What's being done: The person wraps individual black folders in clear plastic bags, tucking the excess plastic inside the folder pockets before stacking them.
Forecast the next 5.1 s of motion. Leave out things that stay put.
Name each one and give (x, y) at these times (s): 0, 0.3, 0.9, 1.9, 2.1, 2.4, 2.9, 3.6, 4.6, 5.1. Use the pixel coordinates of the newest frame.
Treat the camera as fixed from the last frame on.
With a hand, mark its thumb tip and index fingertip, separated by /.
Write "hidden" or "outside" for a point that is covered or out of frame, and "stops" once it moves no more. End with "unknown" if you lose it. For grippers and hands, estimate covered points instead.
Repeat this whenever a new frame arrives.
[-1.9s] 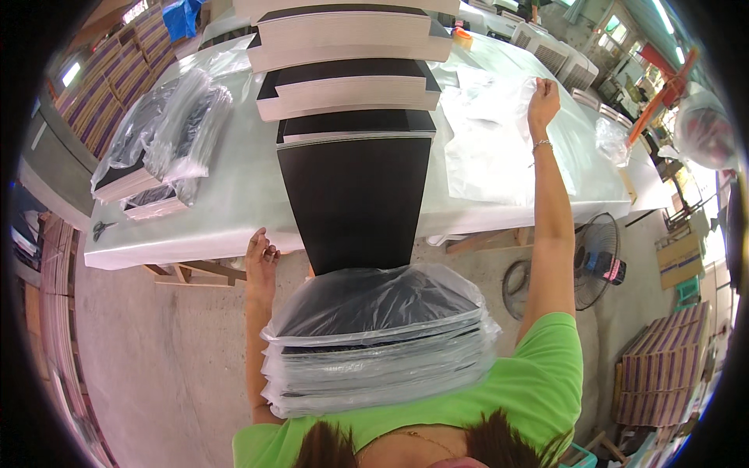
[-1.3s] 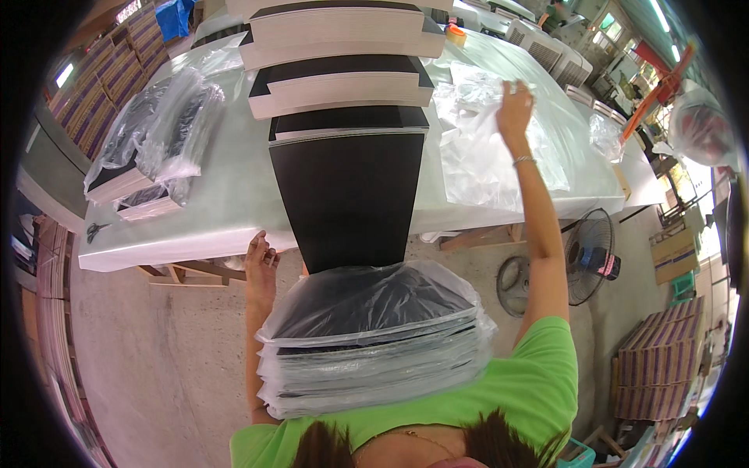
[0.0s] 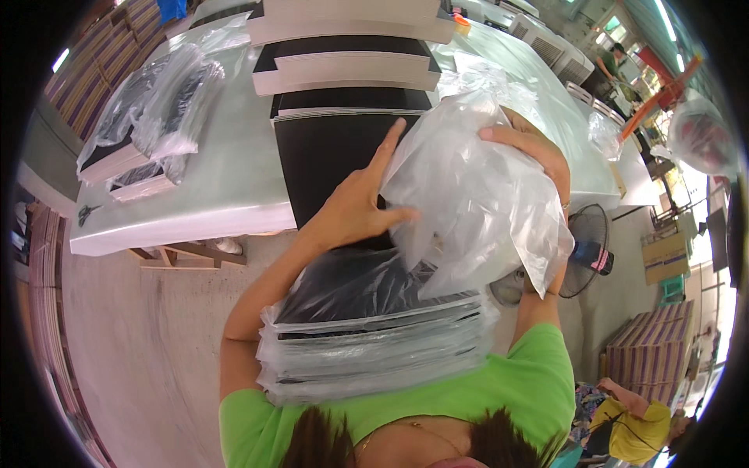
clear plastic bag: (474, 193) (404, 189) (374, 199) (352, 209) (365, 216) (399, 211) (394, 237) (365, 266) (375, 250) (369, 234)
left hand: (420, 212)/(405, 141) (259, 159)/(322, 164) (321, 215)/(323, 219) (329, 216)/(334, 220) (312, 207)/(325, 213) (261, 215)/(272, 218) (317, 233)/(320, 235) (351, 241)/(352, 239) (373, 222)/(386, 233) (349, 215)/(354, 229)
right hand: (500, 143)/(488, 110) (479, 148)/(455, 122) (449, 174)/(446, 169) (353, 224)/(352, 217) (392, 207)/(386, 197) (499, 208)/(490, 202) (467, 191)/(468, 199) (365, 224)/(358, 222) (393, 211)/(388, 212) (374, 221)/(368, 213)

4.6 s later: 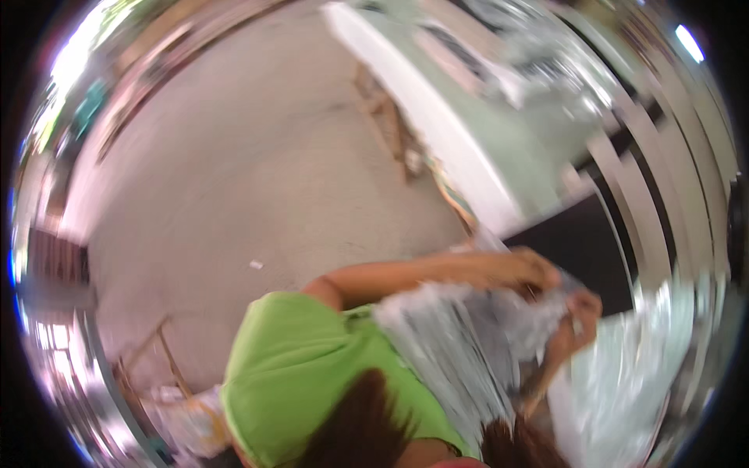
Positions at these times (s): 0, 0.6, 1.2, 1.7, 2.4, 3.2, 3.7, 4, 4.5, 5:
clear plastic bag: (538, 318) (555, 309) (555, 308) (558, 317) (558, 306) (565, 312) (560, 308) (557, 307) (559, 317) (561, 315)
left hand: (568, 309)/(556, 321) (570, 288)/(553, 294) (569, 289)/(555, 293) (565, 301)/(580, 284) (578, 252)/(578, 248) (560, 266)/(588, 240) (584, 287)/(586, 283) (580, 281)/(573, 276) (579, 291)/(574, 287) (566, 295)/(557, 293)
right hand: (570, 317)/(573, 315) (560, 306)/(570, 300) (564, 308)/(572, 301) (579, 307)/(590, 296) (581, 310)/(585, 302) (600, 305)/(600, 306) (598, 306)/(597, 306) (600, 308)/(602, 307) (578, 312)/(601, 293) (577, 315)/(599, 300)

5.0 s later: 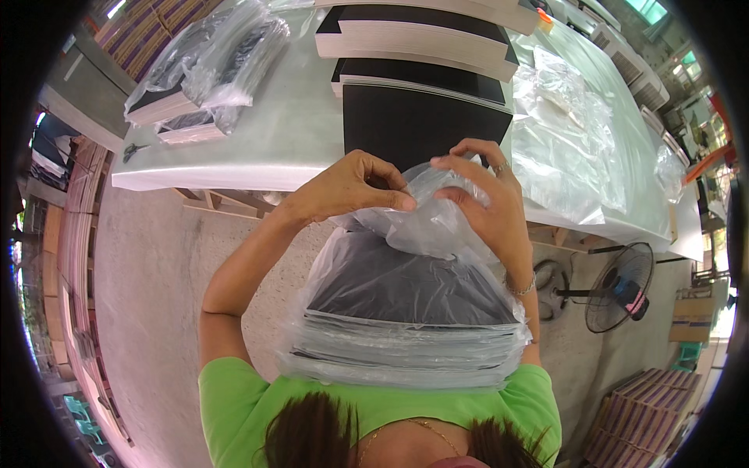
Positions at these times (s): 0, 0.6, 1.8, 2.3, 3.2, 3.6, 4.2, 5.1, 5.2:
clear plastic bag: (427, 216) (427, 222) (419, 215) (449, 236) (427, 221) (513, 231) (424, 138) (413, 278) (410, 280)
black and white folder: (421, 131) (421, 131) (421, 131) (421, 131) (421, 131) (421, 131) (414, 167) (413, 278) (410, 280)
left hand: (409, 199)/(405, 202) (420, 201)/(414, 207) (371, 142)/(366, 139) (408, 144)/(438, 182) (315, 171)/(356, 168) (432, 216)/(444, 194) (326, 137)/(349, 89) (347, 233)/(352, 233) (343, 235)/(348, 234)
right hand: (443, 196)/(443, 164) (436, 207)/(430, 181) (498, 181)/(499, 178) (495, 274)/(487, 270) (465, 235)/(463, 236) (585, 215)/(587, 212) (524, 164)/(520, 120) (476, 256)/(471, 258) (476, 253)/(472, 255)

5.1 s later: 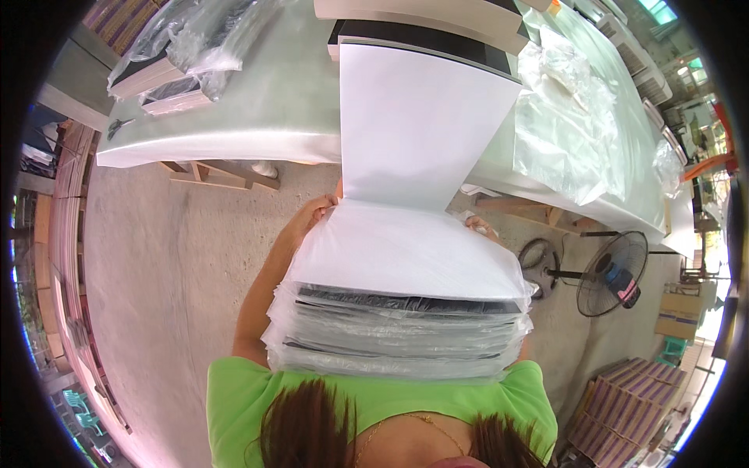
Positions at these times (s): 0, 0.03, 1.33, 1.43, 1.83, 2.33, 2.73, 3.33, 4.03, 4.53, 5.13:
clear plastic bag: hidden hidden (471, 188) (468, 195) (464, 188) (480, 209) (449, 208) (438, 199) (440, 195) (451, 206) (390, 172)
left hand: (334, 206)/(339, 205) (330, 208)/(334, 207) (470, 156)/(467, 167) (461, 155)/(460, 166) (366, 120)/(376, 127) (449, 175)/(438, 186) (454, 195)/(445, 196) (434, 172)/(424, 178) (404, 162)/(388, 167) (422, 173)/(442, 156) (280, 104)/(295, 87)
right hand: (469, 229)/(465, 230) (469, 225)/(464, 227) (482, 165)/(482, 126) (484, 168)/(478, 143) (569, 209)/(555, 208) (560, 189)/(566, 196) (457, 206)/(456, 175) (459, 199)/(466, 184) (477, 186)/(482, 182) (476, 222)/(464, 209) (491, 208)/(467, 220)

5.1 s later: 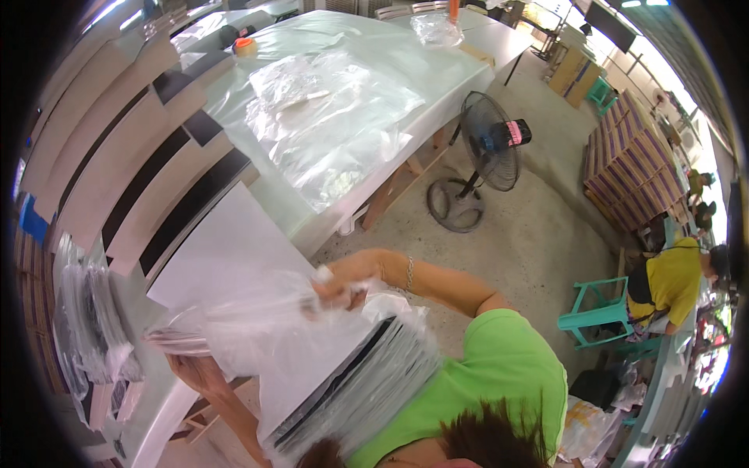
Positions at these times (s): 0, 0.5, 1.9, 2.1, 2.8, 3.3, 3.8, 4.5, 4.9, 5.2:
clear plastic bag: (252, 322) (288, 290) (238, 301) (272, 309) (304, 373) stops
clear plastic bag: hidden hidden hidden hidden (366, 225) (269, 276) (267, 297) (281, 306) (288, 305) (294, 272)
black and white folder: (234, 269) (234, 269) (249, 306) (274, 309) (303, 372) stops
left hand: (166, 347)/(161, 331) (253, 367)/(261, 333) (178, 356)/(168, 319) (226, 364)/(221, 344) (229, 330)/(237, 325) (277, 304)/(280, 295) (244, 288)/(256, 286) (267, 303)/(273, 297) (261, 302)/(271, 302) (223, 307)/(236, 300)
right hand: (314, 277)/(317, 296) (332, 191)/(289, 203) (302, 201)/(282, 192) (332, 238)/(324, 240) (384, 112)/(351, 117) (299, 197)/(236, 172) (266, 260)/(224, 239) (270, 305)/(240, 272) (273, 278)/(262, 275) (329, 193)/(321, 200)

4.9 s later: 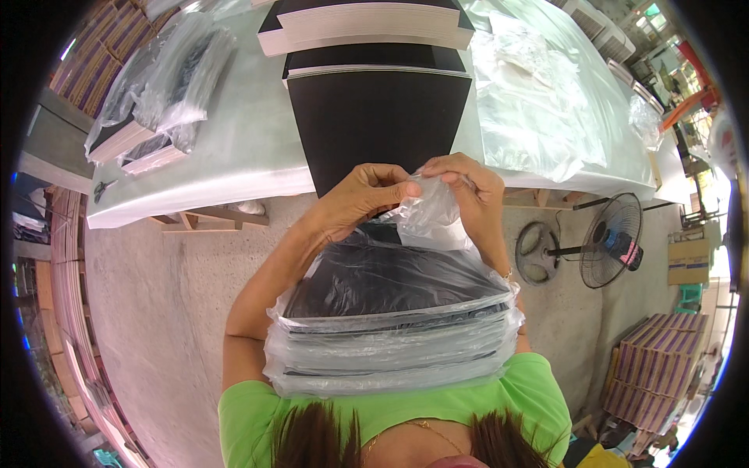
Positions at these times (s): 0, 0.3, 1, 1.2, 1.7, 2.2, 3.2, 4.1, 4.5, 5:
clear plastic bag: (431, 211) (446, 188) (456, 223) (425, 232) (402, 233) (398, 231) (405, 218) (401, 221) (389, 122) (378, 127)
black and white folder: (378, 129) (378, 129) (378, 129) (378, 129) (378, 129) (378, 129) (378, 129) (378, 129) (378, 129) (371, 160)
left hand: (413, 187)/(412, 194) (363, 158)/(378, 163) (402, 188)/(401, 196) (414, 207)/(408, 205) (392, 185)/(397, 195) (396, 190)/(401, 208) (358, 153)/(364, 163) (310, 204)/(337, 198) (282, 124)/(284, 98) (263, 156)/(270, 106)
right hand: (441, 179)/(431, 166) (517, 159)/(507, 158) (514, 171)/(524, 184) (438, 207)/(448, 186) (417, 215)/(420, 195) (407, 203)/(410, 193) (466, 251)/(445, 236) (522, 171)/(506, 163) (479, 134)/(484, 125) (491, 118)/(486, 87)

